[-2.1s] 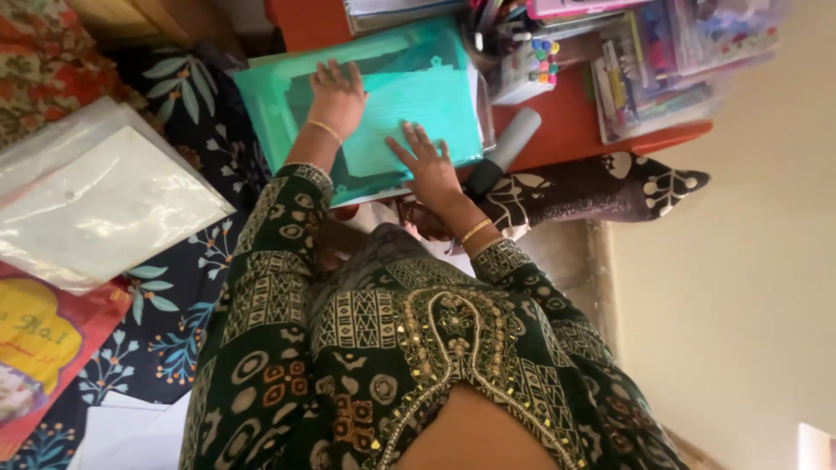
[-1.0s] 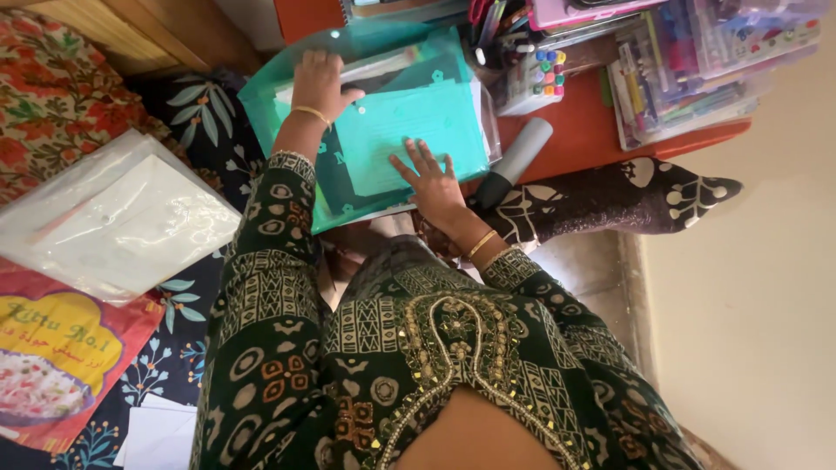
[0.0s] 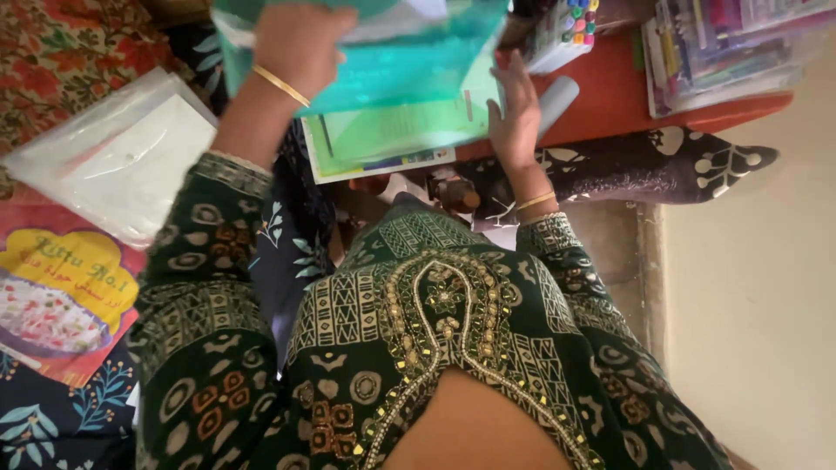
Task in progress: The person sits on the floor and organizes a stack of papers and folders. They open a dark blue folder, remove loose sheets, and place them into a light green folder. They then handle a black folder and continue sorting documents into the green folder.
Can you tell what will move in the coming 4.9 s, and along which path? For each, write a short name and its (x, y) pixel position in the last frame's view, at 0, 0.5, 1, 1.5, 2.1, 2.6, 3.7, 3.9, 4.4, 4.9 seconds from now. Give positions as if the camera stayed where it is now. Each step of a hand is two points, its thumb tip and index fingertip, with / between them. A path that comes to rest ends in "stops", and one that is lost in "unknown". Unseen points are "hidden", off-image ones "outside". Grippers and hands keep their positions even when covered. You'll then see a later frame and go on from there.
teal plastic envelope folder: (372, 55) (390, 49) (396, 22) (360, 27) (348, 24) outside (409, 160) (417, 167) (431, 81) (404, 92)
stack of white sheets: (392, 20) (433, 101) (425, 103) (404, 96) (413, 100) (428, 78) (432, 97) (428, 96) (387, 125) (362, 119)
left hand: (341, 51)/(347, 24) (414, 156)/(418, 137) (354, 74)/(396, 30) (317, 21)/(310, 9) (406, 36)/(410, 24) (386, 16)/outside (413, 75)/(407, 61) (403, 79)/(387, 88) (366, 110)/(380, 97) (356, 106)/(359, 88)
right hand: (493, 100)/(495, 70) (447, 147)/(434, 121) (433, 164)/(417, 145) (406, 171)/(401, 164) (422, 173)/(418, 171) (422, 165)/(421, 163) (432, 146)/(429, 144) (434, 142)/(429, 141) (387, 92)/(394, 96) (384, 147)/(387, 93)

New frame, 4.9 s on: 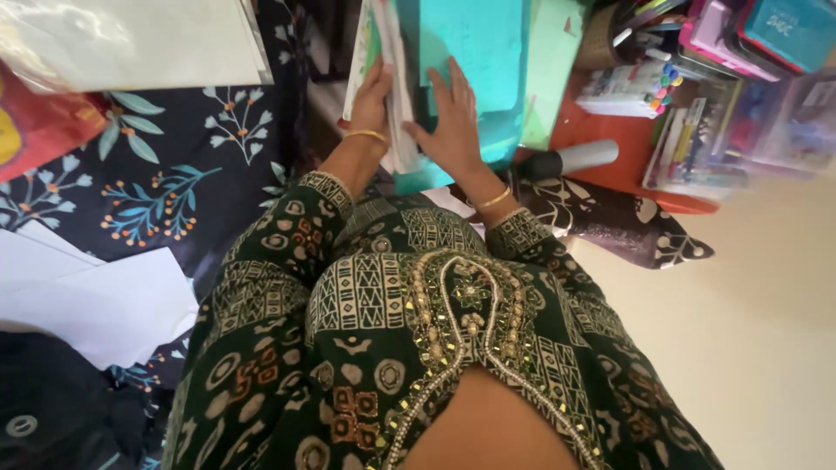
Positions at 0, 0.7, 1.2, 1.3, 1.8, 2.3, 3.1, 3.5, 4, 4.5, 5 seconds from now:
teal plastic envelope folder: (464, 78) (476, 102) (478, 98) (477, 97) (485, 92) (492, 94) (550, 67) stops
stack of white sheets: (396, 85) (395, 135) (399, 129) (393, 129) (396, 111) (428, 49) stops
pack of black paper in clear wrap: hidden (442, 121) (442, 121) (442, 121) (450, 91) (398, 81) (313, 79) (273, 81) (259, 82) (394, 24) (416, 47)
left hand: (388, 67)/(393, 48) (434, 80)/(411, 45) (433, 65)/(414, 50) (427, 58)/(418, 46) (465, 51)/(467, 40) (337, 48)/(331, 30) (237, 88)/(218, 38) (236, 37)/(243, 16) outside (323, 51)/outside (362, 77)/(346, 39)
right hand: (410, 123)/(435, 70) (492, 94)/(517, 33) (454, 93)/(513, 29) (454, 92)/(511, 29) (467, 66)/(511, 16) (484, 71)/(526, 14) (386, 86)/(389, 30) (361, 178)/(338, 164) (393, 122)/(364, 102) (463, 44)/outside (465, 84)/(475, 48)

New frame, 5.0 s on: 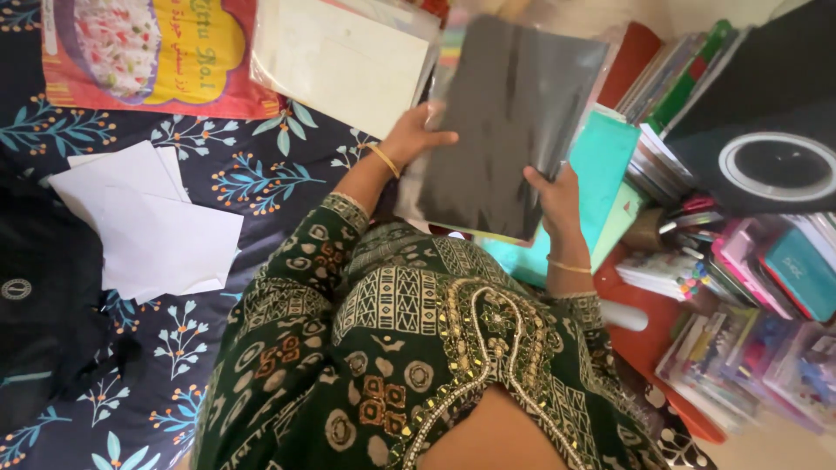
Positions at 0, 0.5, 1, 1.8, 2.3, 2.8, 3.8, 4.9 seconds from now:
pack of black paper in clear wrap: (503, 128) (561, 104) (516, 104) (484, 103) outside outside (354, 1) hidden
clear folder with cream paper: (342, 63) (342, 63) (322, 20) (324, 11) (325, 22) (334, 51) (338, 62) (385, 55)
left hand: (453, 134)/(452, 106) (352, 84)/(353, 81) (330, 33)/(335, 34) (325, 8)/(328, 19) (332, 59)/outside (325, 69)/(327, 49) (343, 95)/(352, 88) (383, 87)/(383, 90)
right hand: (527, 170)/(542, 150) (548, 163)/(573, 144) (501, 163)/(516, 152) (487, 158)/(498, 152) (494, 74)/(509, 59) (444, 13)/outside (424, 22)/(421, 12) (483, 172)/(496, 152)

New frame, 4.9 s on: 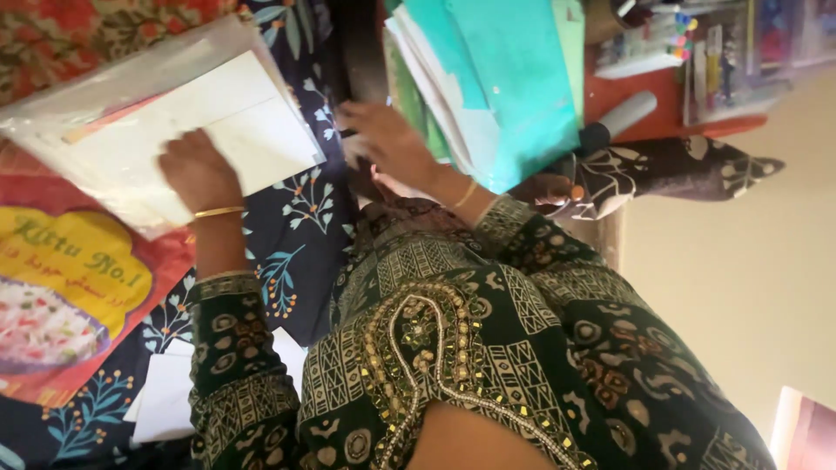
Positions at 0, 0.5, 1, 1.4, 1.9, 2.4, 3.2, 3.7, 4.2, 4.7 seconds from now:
teal plastic envelope folder: (503, 78) (449, 69) (449, 68) (460, 71) (479, 76) (433, 89) (456, 78) (511, 68) (419, 65) (411, 77)
stack of white sheets: (438, 98) (391, 94) (384, 99) (383, 96) (406, 73) (417, 75) (446, 56) (508, 23) (357, 79) (358, 112)
clear folder with cream paper: (163, 131) (119, 164) stops
left hand: (203, 149)/(206, 150) (393, 126)/(374, 116) (404, 107)/(372, 116) (413, 98)/(352, 74) (411, 66)/outside (396, 109)/(361, 34) (406, 100)/(371, 74) (401, 107)/(393, 106) (306, 78)/(306, 72) (316, 93)/(314, 91)
right hand: (353, 144)/(342, 120) (488, 55)/(520, 23) (488, 48)/(488, 48) (482, 72)/(474, 53) (473, 58)/(420, 43) (456, 42)/(412, 46) (452, 59)/(423, 40) (494, 58)/(460, 16) (466, 72)/(481, 51) (449, 77)/(482, 21)

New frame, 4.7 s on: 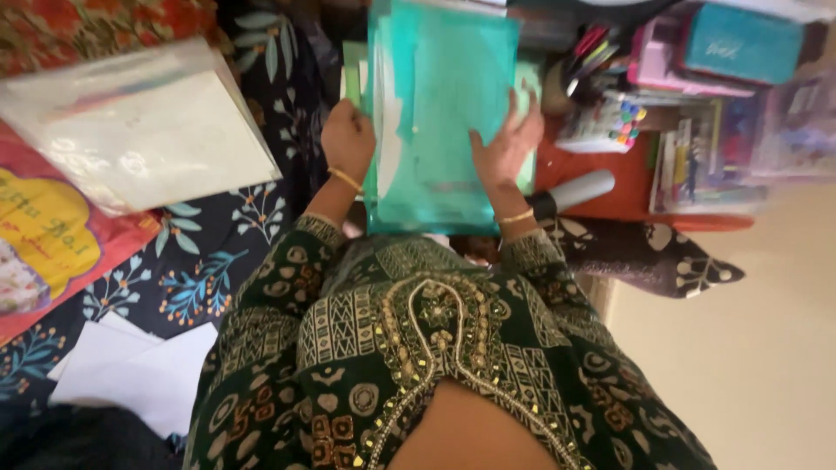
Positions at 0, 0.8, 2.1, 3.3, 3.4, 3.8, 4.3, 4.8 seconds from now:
teal plastic envelope folder: (440, 117) (432, 144) (427, 137) (435, 128) (436, 126) (435, 121) (247, 150) (207, 172)
left hand: (357, 118)/(356, 116) (399, 142)/(394, 134) (403, 161)/(401, 141) (401, 147)/(351, 121) (398, 143)/(357, 125) (399, 131)/(359, 108) (244, 143)/(211, 105) (202, 161)/(197, 146)
right hand: (474, 134)/(511, 94) (406, 150)/(411, 102) (408, 163)/(396, 116) (467, 136)/(483, 104) (477, 136)/(509, 108) (482, 123)/(491, 101) (336, 173)/(332, 162) (290, 180)/(290, 158)

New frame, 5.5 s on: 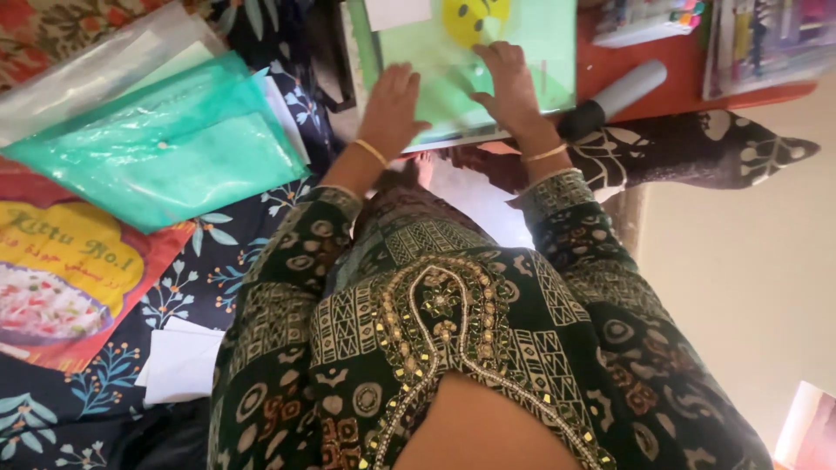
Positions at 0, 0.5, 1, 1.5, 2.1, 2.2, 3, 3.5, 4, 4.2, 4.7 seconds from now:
light green smiley folder: (464, 59) (461, 64) (502, 64) (722, 136) (630, 101) (649, 102) (572, 77) (526, 87) (488, 80) (438, 80) (376, 70)
printed documents with pink heading: hidden hidden (479, 72) (491, 73) (503, 104) (502, 106) (493, 101) (475, 102) (473, 66) (465, 60) (495, 60)
left hand: (430, 125)/(418, 70) (422, 71)/(443, 35) (422, 105)/(439, 72) (438, 23)/(427, 21) (483, 93)/(478, 73) (482, 92)/(479, 73) (419, 46)/(390, 27) (373, 55)/(365, 62) (319, 77)/(316, 85) (308, 81)/(303, 85) (290, 83)/(287, 83)
right hand: (475, 97)/(476, 50) (456, 101)/(460, 96) (475, 173)/(464, 168) (578, 156)/(557, 159) (524, 133)/(535, 112) (521, 127)/(515, 104) (515, 112)/(511, 85) (509, 91)/(494, 88) (471, 86)/(458, 76) (458, 85)/(450, 68) (501, 65)/(497, 46)

